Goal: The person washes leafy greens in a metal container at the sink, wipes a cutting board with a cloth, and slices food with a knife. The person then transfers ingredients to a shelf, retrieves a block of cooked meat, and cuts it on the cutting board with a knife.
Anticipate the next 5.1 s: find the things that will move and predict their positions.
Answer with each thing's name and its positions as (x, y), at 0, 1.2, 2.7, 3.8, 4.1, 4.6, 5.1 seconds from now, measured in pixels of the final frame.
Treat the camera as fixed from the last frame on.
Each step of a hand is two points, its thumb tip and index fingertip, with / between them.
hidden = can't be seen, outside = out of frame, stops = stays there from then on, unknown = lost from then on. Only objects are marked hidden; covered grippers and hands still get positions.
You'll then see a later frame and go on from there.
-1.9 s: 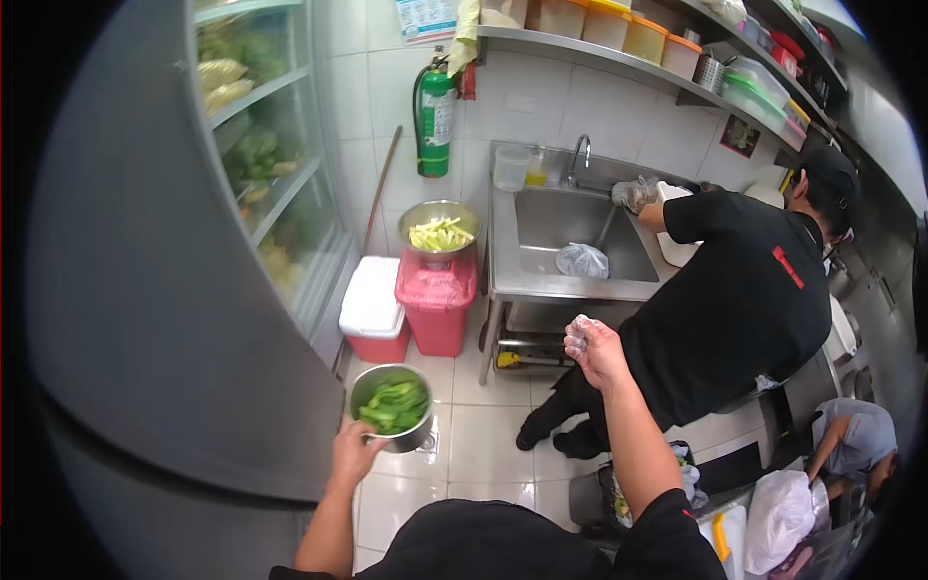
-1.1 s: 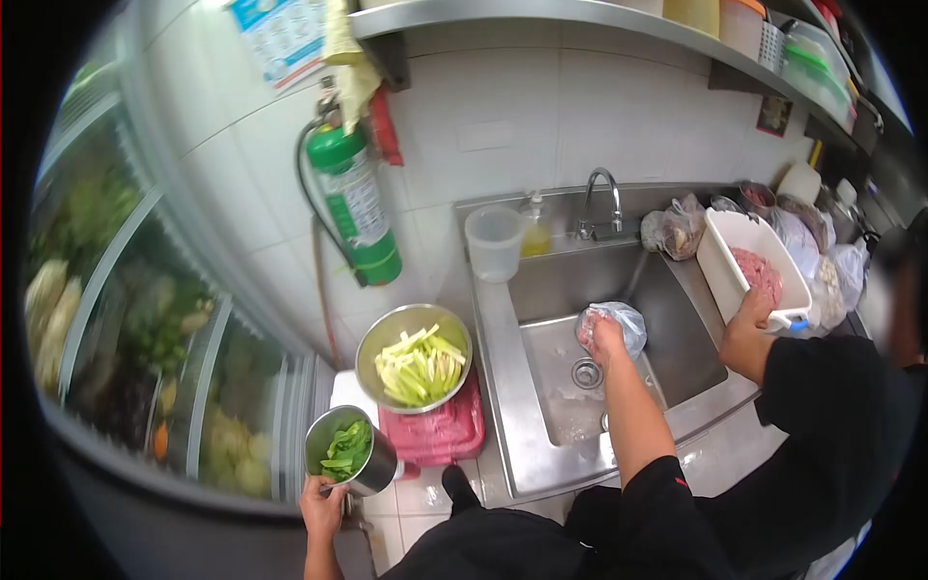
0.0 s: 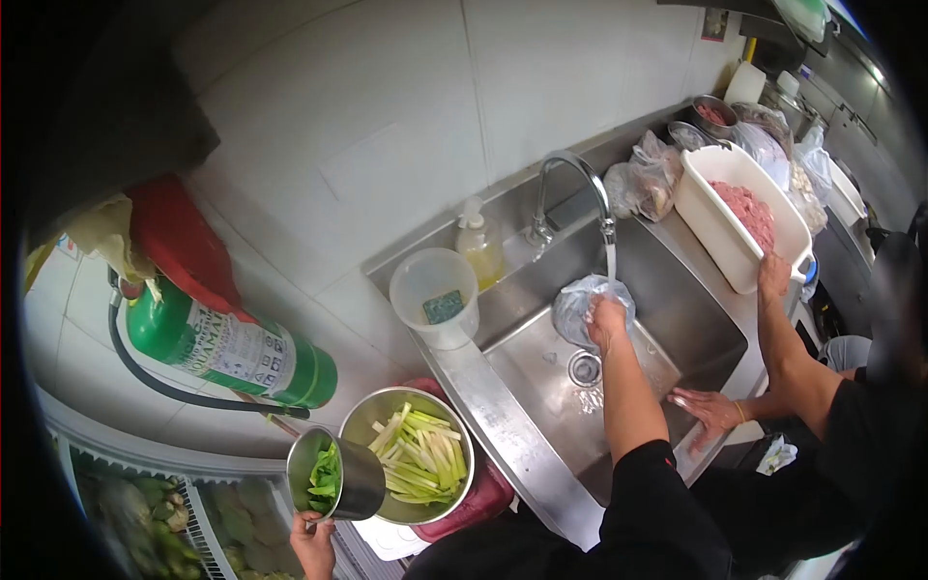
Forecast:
metal container of leafy greens: (334, 476) (587, 294) (622, 313) (616, 283) (622, 307) (606, 333) (601, 313)
left hand: (325, 521)/(317, 519) (583, 328)/(565, 318) (592, 310)/(593, 280) (594, 279)/(591, 251) (609, 296)/(624, 266) (629, 372)/(649, 352) (573, 314)/(573, 296)
right hand: (595, 287)/(591, 293) (625, 286)/(629, 290) (600, 335)/(609, 292) (580, 296)/(612, 273) (569, 295)/(607, 280) (545, 327)/(578, 306) (591, 254)/(590, 247)

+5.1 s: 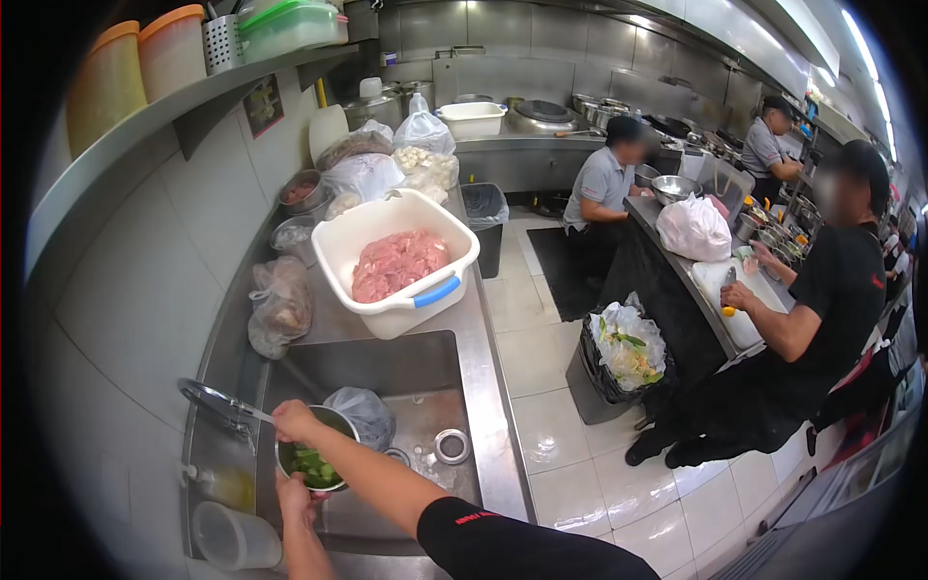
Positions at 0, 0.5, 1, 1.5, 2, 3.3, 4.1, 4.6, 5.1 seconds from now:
metal container of leafy greens: (318, 449) (286, 435) (282, 424) (289, 419) (309, 423) (308, 434) (377, 485) (624, 442) (805, 331)
left hand: (299, 472)/(291, 458) (277, 466)/(272, 455) (276, 458)/(270, 446) (277, 448)/(275, 436) (291, 453)/(282, 438) (301, 462)/(291, 453) (361, 529)/(341, 495) (617, 470)/(606, 437) (763, 370)/(750, 364)
right hand: (272, 419)/(270, 414) (336, 419)/(346, 421) (440, 451)/(451, 414) (439, 450)/(450, 415) (436, 451)/(447, 412) (439, 448)/(451, 417) (437, 535)/(421, 464) (672, 479)/(683, 454) (819, 349)/(828, 351)

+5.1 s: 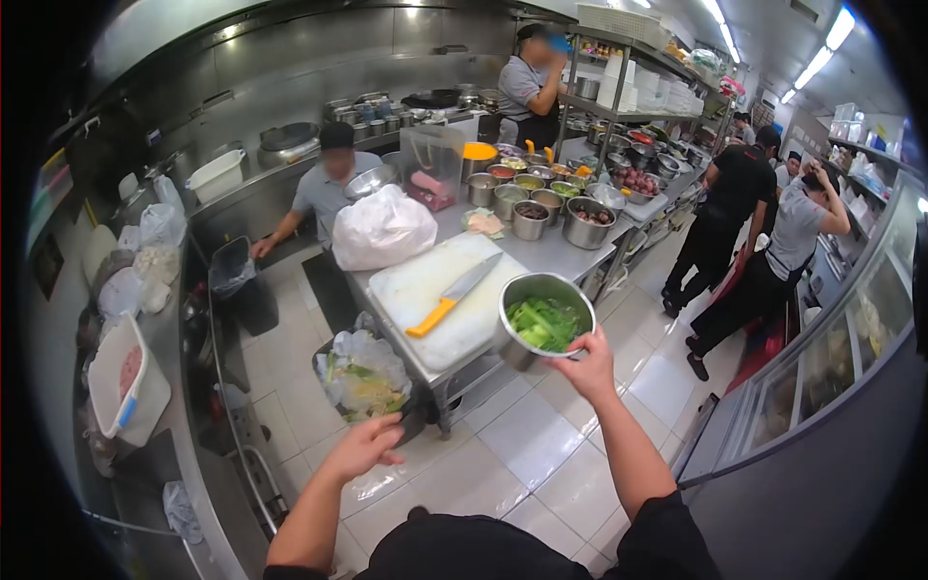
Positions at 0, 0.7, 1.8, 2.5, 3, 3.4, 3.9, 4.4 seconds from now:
metal container of leafy greens: (544, 319) (563, 246) stops
yellow-handled knife: (455, 294) (463, 283) (317, 296) (323, 334) (285, 344) (331, 319) (300, 363) (320, 354)
green and pink wiping cloth: (483, 223) (483, 223) (400, 300) (454, 263) (421, 263) (337, 326) (400, 254) (475, 254)
left hand: (396, 434)/(397, 417) (439, 300)/(434, 286) (323, 351)/(313, 340) (312, 389)/(300, 379) (297, 390)/(285, 396) (323, 371)/(309, 369) (304, 417)/(292, 416) (312, 407)/(299, 405)
right hand: (547, 360)/(573, 354) (546, 246)/(560, 235) (389, 296)/(392, 283) (450, 270)/(453, 267) (415, 266)/(420, 259) (349, 322)/(337, 303) (416, 252)/(409, 242) (457, 246)/(463, 242)

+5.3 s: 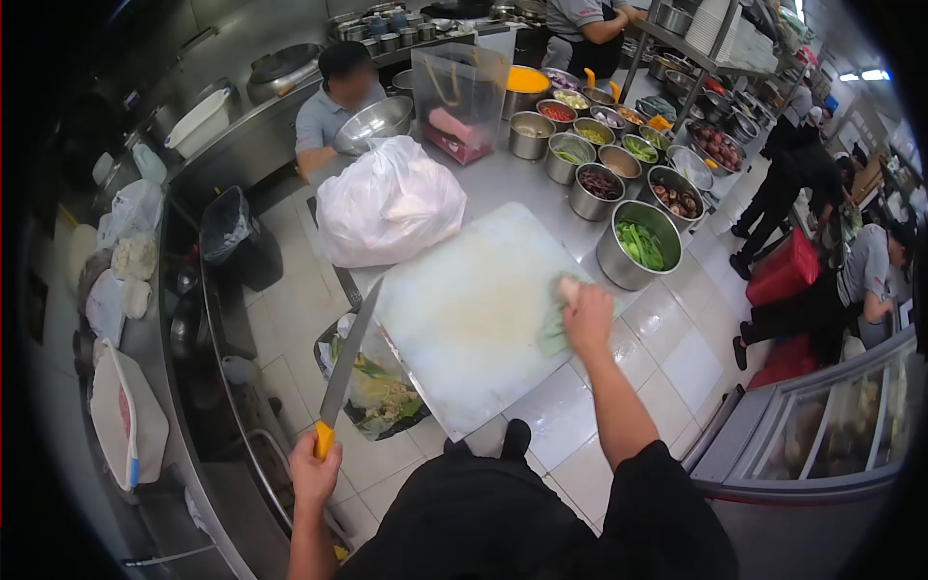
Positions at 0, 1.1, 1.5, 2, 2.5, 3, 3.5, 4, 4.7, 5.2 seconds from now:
metal container of leafy greens: (639, 244) (639, 244) (639, 244) (639, 244) (639, 244) (639, 244) (617, 232) (489, 277) (600, 229) (622, 234)
yellow-handled knife: (347, 362) (290, 380) (326, 379) (466, 290) (477, 288) (451, 306) stops
green and pink wiping cloth: (571, 313) (378, 317) (485, 450) (499, 390) (463, 425) (672, 335) (648, 280) (510, 228) (622, 248) (666, 322)
left hand: (335, 447)/(323, 439) (310, 468)/(300, 463) (329, 464)/(318, 458) (427, 356)/(415, 338) (442, 346)/(431, 324) (644, 292)/(631, 260) (633, 274)/(607, 261) (500, 343)/(476, 333) (600, 275)/(585, 252) (620, 276)/(603, 258)
right hand: (573, 307)/(579, 285) (370, 329)/(368, 324) (490, 458)/(495, 450) (508, 412)/(509, 389) (484, 431)/(487, 420) (687, 337)/(689, 332) (680, 279)/(676, 262) (551, 225)/(546, 214) (652, 243)/(651, 229) (676, 297)/(675, 293)

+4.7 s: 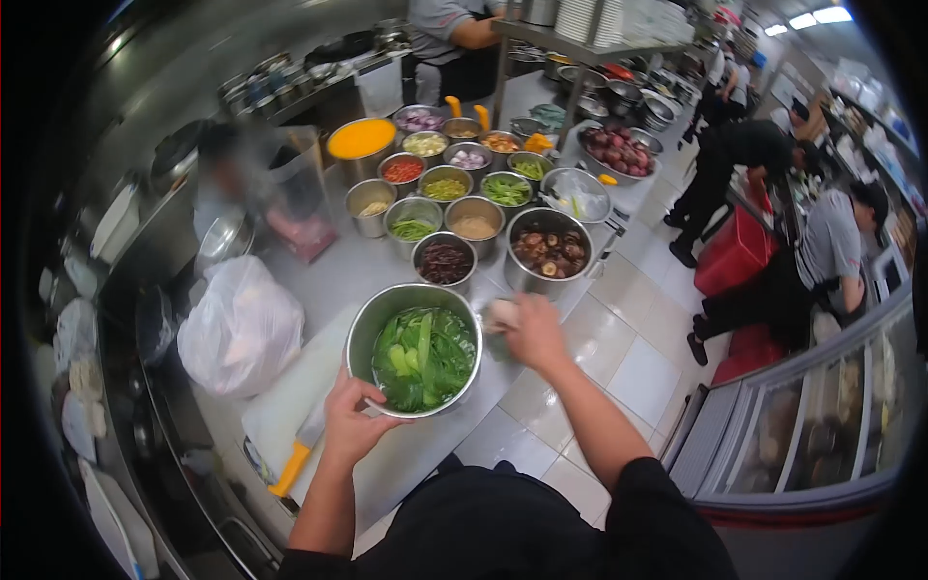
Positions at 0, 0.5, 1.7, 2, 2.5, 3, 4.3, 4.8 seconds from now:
metal container of leafy greens: (415, 351) (451, 343) (492, 323) stops
green and pink wiping cloth: (500, 316) (571, 385) (408, 317) stops
large metal bowl of red onions: (616, 152) (616, 152) (616, 152) (616, 152) (616, 152) (616, 152) (528, 274) (408, 434)
left hand: (409, 418)/(380, 400) (441, 408)/(414, 392) (395, 336)/(372, 300) (576, 271)/(553, 238) (652, 264)/(633, 255) (619, 175)/(605, 187) (532, 354)/(496, 334) (437, 496)/(408, 488)
right hand: (512, 327)/(511, 308) (565, 372)/(565, 364) (556, 404)/(550, 374) (666, 317)/(665, 301) (654, 263)/(648, 255) (655, 185)/(647, 194) (599, 252)/(572, 237) (590, 324)/(560, 324)

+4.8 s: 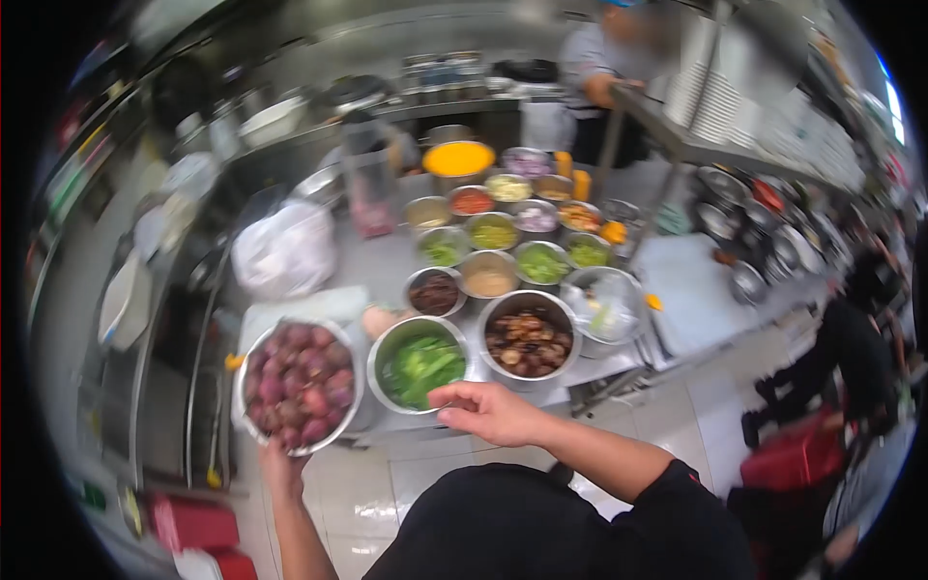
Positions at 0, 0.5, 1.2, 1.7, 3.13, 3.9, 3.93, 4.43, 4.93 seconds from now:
large metal bowl of red onions: (299, 386) (300, 363) stops
brown piece of cooked meat: (722, 258) (722, 258) (722, 258) (718, 254) (713, 299) (717, 294) (717, 294) hidden hidden
left hand: (277, 433)/(276, 417) (246, 450)/(254, 446) (694, 313)/(666, 296) (690, 300)/(665, 291) (699, 286)/(685, 279) (569, 309)/(551, 302) (541, 321)/(522, 316) unknown
right hand: (441, 418)/(432, 400) (693, 310)/(701, 298) (738, 307)/(739, 284) (726, 265)/(726, 256) (728, 303)/(720, 286) (730, 295)/(728, 276) (730, 294)/(728, 276) unknown

